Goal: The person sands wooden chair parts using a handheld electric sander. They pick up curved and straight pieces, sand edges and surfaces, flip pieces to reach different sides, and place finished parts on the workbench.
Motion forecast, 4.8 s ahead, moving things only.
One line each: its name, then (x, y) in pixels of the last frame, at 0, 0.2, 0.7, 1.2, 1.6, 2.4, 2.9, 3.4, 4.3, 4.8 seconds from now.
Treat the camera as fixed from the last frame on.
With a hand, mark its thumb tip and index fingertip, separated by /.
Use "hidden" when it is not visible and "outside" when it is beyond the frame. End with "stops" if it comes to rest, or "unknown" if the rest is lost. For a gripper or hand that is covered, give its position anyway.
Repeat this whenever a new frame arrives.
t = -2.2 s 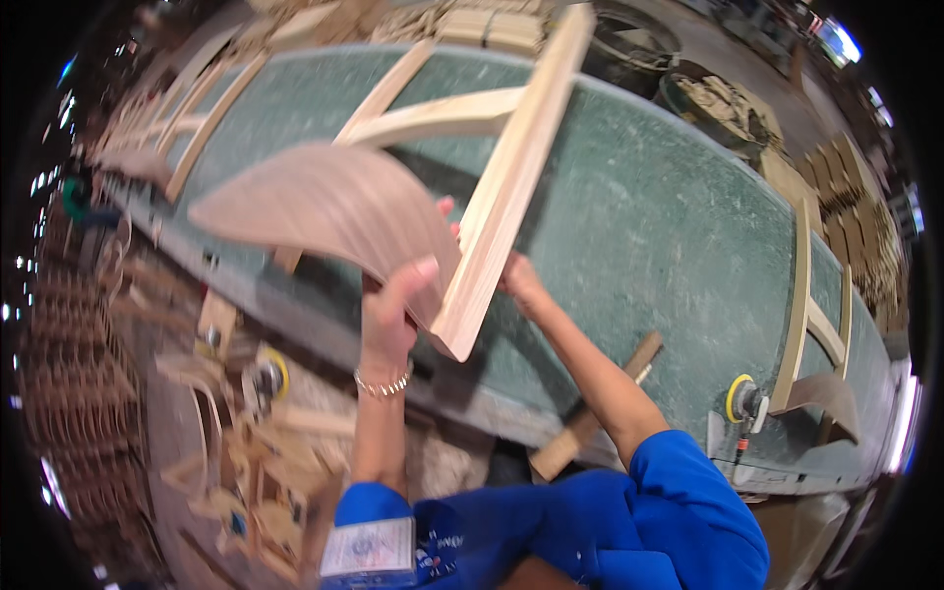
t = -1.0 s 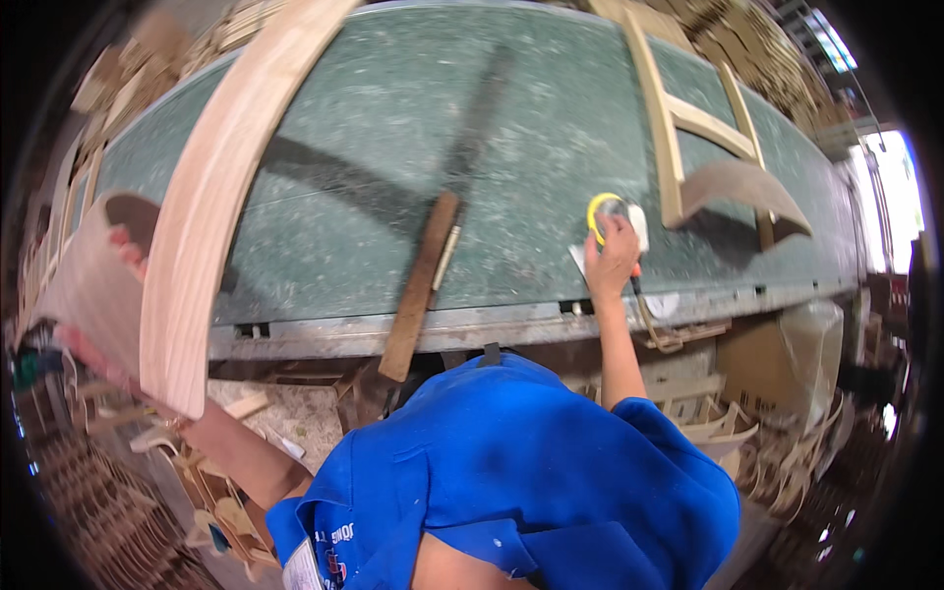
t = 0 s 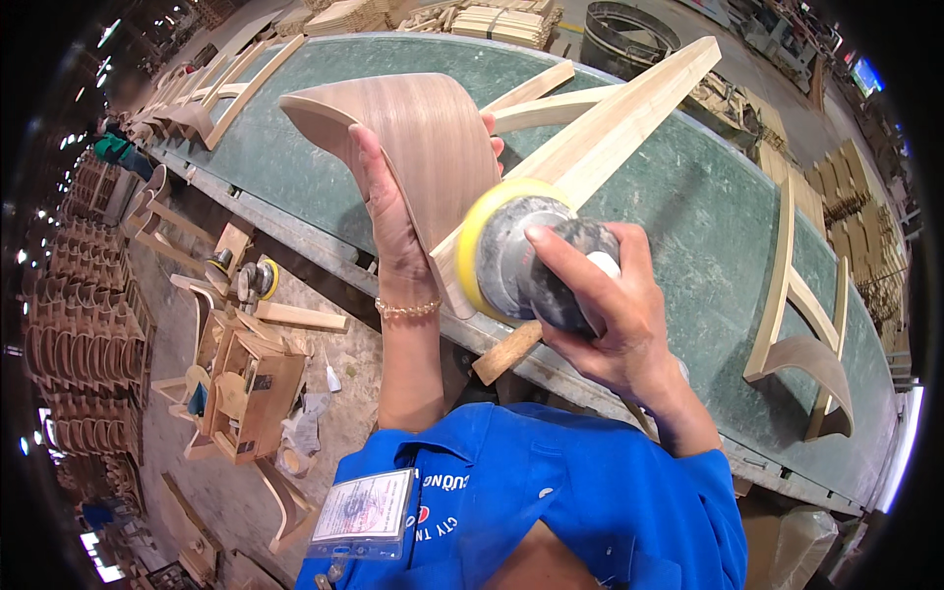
wooden chair back frame with curved backrest: (479, 162) (475, 160) (477, 165) (481, 158) (478, 157) (482, 152) (482, 166) (574, 155) (531, 167) (429, 109)
orbital sander with yellow pad: (534, 263) (530, 274) (533, 295) (518, 256) (530, 263) (547, 228) (652, 316) (665, 348) stops
left hand: (346, 134)/(454, 112) (345, 139)/(456, 112) (342, 136)/(450, 115) (341, 136)/(451, 108) (343, 135)/(452, 110) (352, 139)/(456, 121) (363, 139)/(476, 121) (556, 193)/(598, 172) (277, 85)/(325, 68) (379, 206)/(433, 124)
right hand: (557, 328)/(531, 246) (556, 345)/(520, 264) (554, 361)/(522, 294) (554, 326)/(515, 249) (564, 336)/(521, 259) (576, 281)/(557, 204) (653, 325)/(686, 286) (713, 317)/(657, 283) (572, 352)/(558, 345) (617, 318)/(611, 308)

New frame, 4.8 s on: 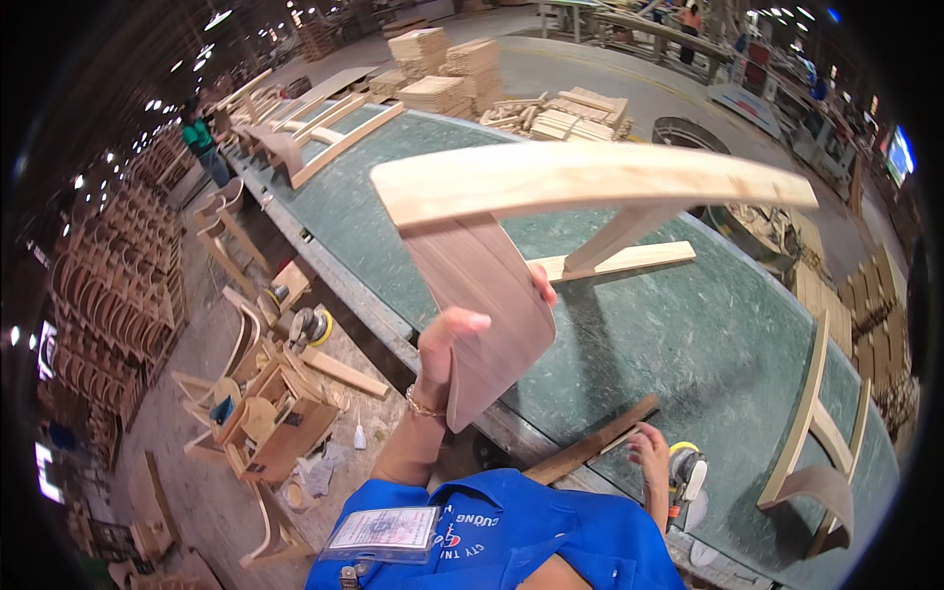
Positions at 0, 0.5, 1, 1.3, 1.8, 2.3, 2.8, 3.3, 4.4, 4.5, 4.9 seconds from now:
wooden chair back frame with curved backrest: (531, 243) (525, 279) (593, 335) (615, 339) (668, 169) (613, 136) (597, 130) (591, 136) (695, 185) (698, 196) (647, 419)
left hand: (480, 315)/(528, 253) (509, 392)/(552, 327) (463, 376)/(525, 338) (331, 383)/(408, 342) outside (490, 94)/(452, 54) (487, 78)/(481, 83) (470, 76)/(471, 87) (401, 160)/(392, 131) (385, 176)/(378, 147) (274, 294)/(283, 252)
right hand: (640, 434)/(636, 425) (697, 461)/(707, 449) (773, 376)/(794, 357) (804, 324)/(787, 340) (627, 407)/(641, 379) (543, 347)/(550, 321) (588, 354)/(612, 340) (581, 354)/(606, 340) (884, 180)/(852, 157) (895, 197)/(860, 167) unknown

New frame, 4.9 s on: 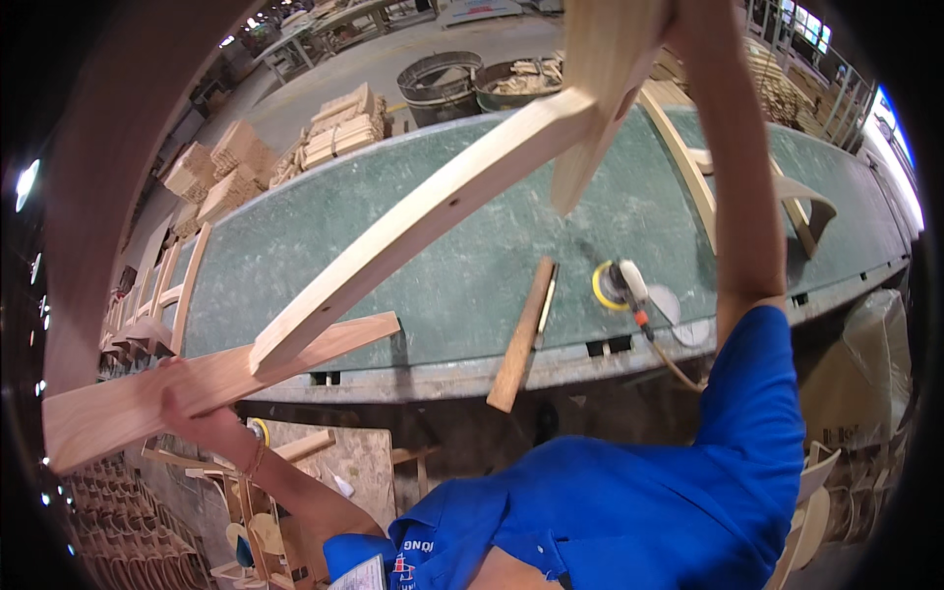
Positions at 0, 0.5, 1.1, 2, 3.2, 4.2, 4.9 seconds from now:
wooden chair back frame with curved backrest: (383, 236) (539, 530) (586, 453) (571, 438) (565, 439) (550, 433) (542, 446)
orbital sander with yellow pad: (619, 285) (619, 285) (619, 285) (619, 285) (619, 285) (454, 490) (453, 471)
left hand: (163, 390)/(156, 362) (131, 562)/(129, 500) (438, 511)/(452, 508) (439, 493)/(451, 494) (440, 502)/(439, 498) (473, 508)/(455, 498) (472, 505)/(453, 495)

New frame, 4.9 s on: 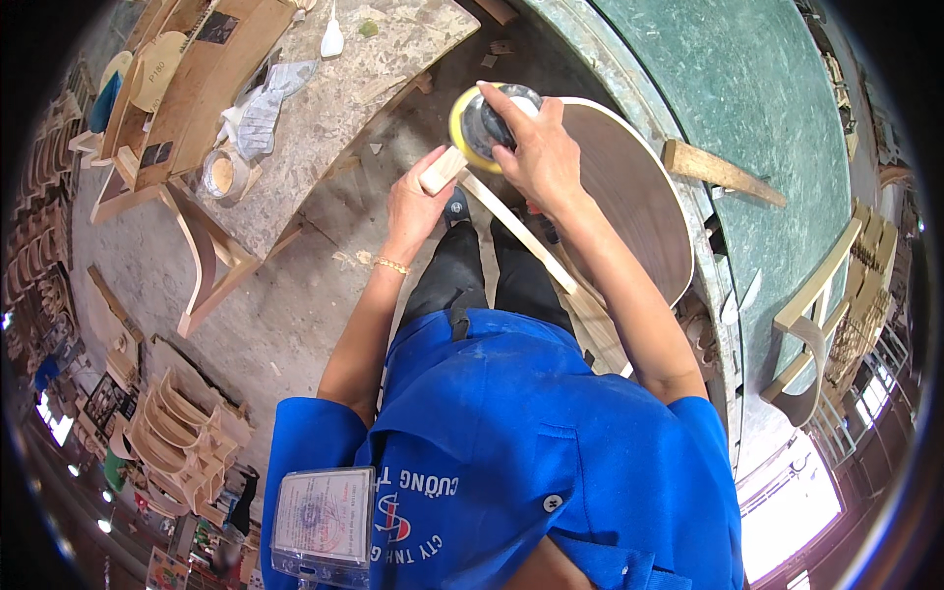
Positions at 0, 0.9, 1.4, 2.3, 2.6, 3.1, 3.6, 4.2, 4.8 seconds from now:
wooden chair back frame with curved backrest: (597, 206) (596, 202) (596, 198) (573, 209) (583, 212) (593, 211) (589, 215) (570, 210) (564, 209)
orbital sander with yellow pad: (494, 125) (486, 126) (484, 126) (477, 210) (447, 164) (480, 104) (556, 238) (442, 188) (434, 182)
left hand: (454, 179)/(441, 148) (453, 180)/(442, 150) (452, 181)/(439, 150) (437, 182)/(432, 159) (437, 184)/(424, 159) (436, 184)/(426, 166) (401, 150)/(400, 139) (371, 169)/(406, 170) (359, 181)/(391, 180)
right hand: (499, 151)/(482, 89) (497, 150)/(478, 90) (493, 153)/(471, 93) (477, 246)/(457, 174) (447, 196)/(426, 129) (469, 129)/(463, 68) (523, 243)/(540, 186) (423, 214)/(415, 152) (417, 223)/(409, 147)

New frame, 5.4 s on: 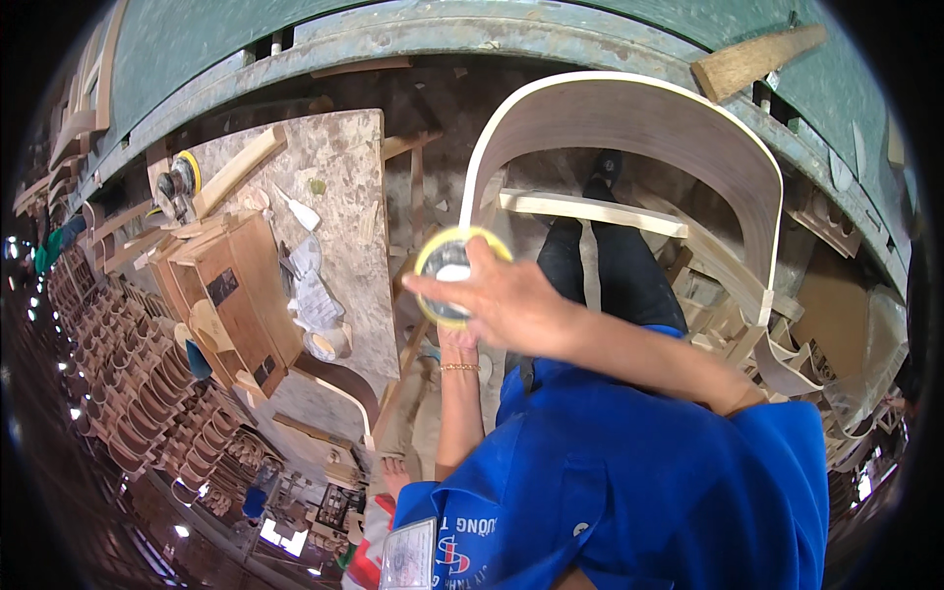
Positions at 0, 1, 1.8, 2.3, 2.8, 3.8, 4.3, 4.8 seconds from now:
wooden chair back frame with curved backrest: (619, 170) (631, 167) (616, 160) (625, 159) (618, 161) (612, 166) (632, 185) (631, 173)
orbital sander with yellow pad: (460, 276) (455, 216) (742, 301) (775, 322) (768, 328) (771, 252) (775, 307) (773, 305)
left hand: (444, 282)/(459, 262) (450, 267)/(461, 243) (436, 238)/(433, 230) (433, 235)/(426, 229) (434, 237)/(424, 231) (428, 241)/(428, 233) (461, 216)/(463, 213) (472, 212)/(470, 197)
right hand: (473, 313)/(413, 280) (478, 238)/(411, 204) (722, 320)/(754, 276) (770, 338)/(800, 303) (758, 345)/(784, 306) (760, 266)/(785, 227) (776, 317)/(799, 275) (777, 326)/(800, 282)

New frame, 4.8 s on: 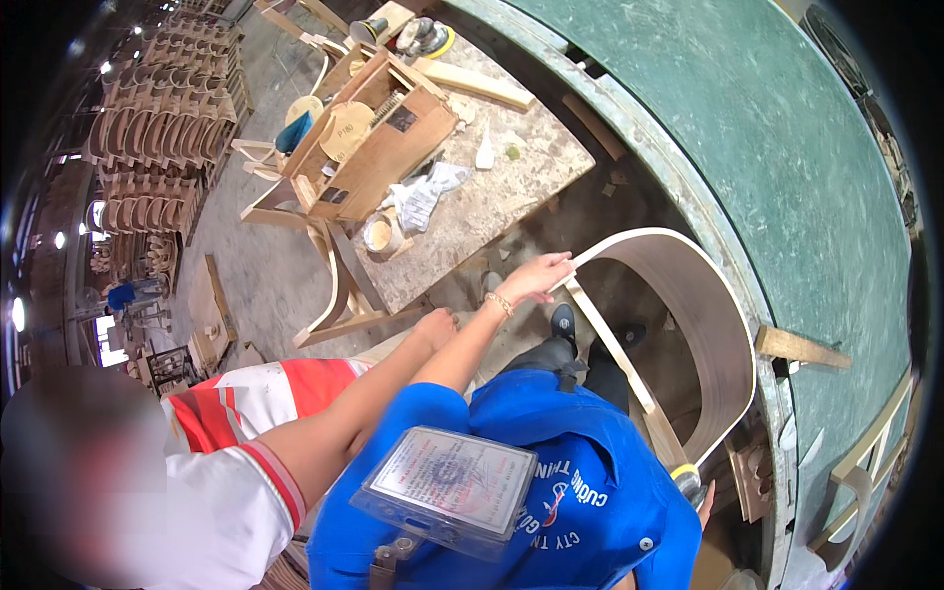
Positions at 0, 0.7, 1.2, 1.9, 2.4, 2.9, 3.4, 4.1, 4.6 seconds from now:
wooden chair back frame with curved backrest: (671, 324) (668, 324) (666, 323) (654, 315) (657, 313) (658, 312) (646, 315) (668, 342) (673, 325)
orbital sander with yellow pad: (686, 484) (690, 485) (688, 480) (704, 447) (710, 437) (698, 434) (658, 317) (604, 238) (583, 247)
left hand: (574, 262)/(571, 257) (572, 257)/(571, 259) (571, 255)/(571, 260) (575, 254)/(578, 266) (581, 255)/(578, 261) (579, 257)/(577, 259) (564, 290)/(563, 258) (567, 290)/(562, 254) (557, 298)/(561, 264)
right hand: (680, 500)/(716, 480) (681, 499)/(725, 482) (675, 496)/(723, 475) (691, 449)/(735, 420) (692, 435)/(734, 402) (691, 451)/(734, 420) (670, 330)/(686, 269) (598, 234)/(578, 202) (588, 265)/(582, 209)

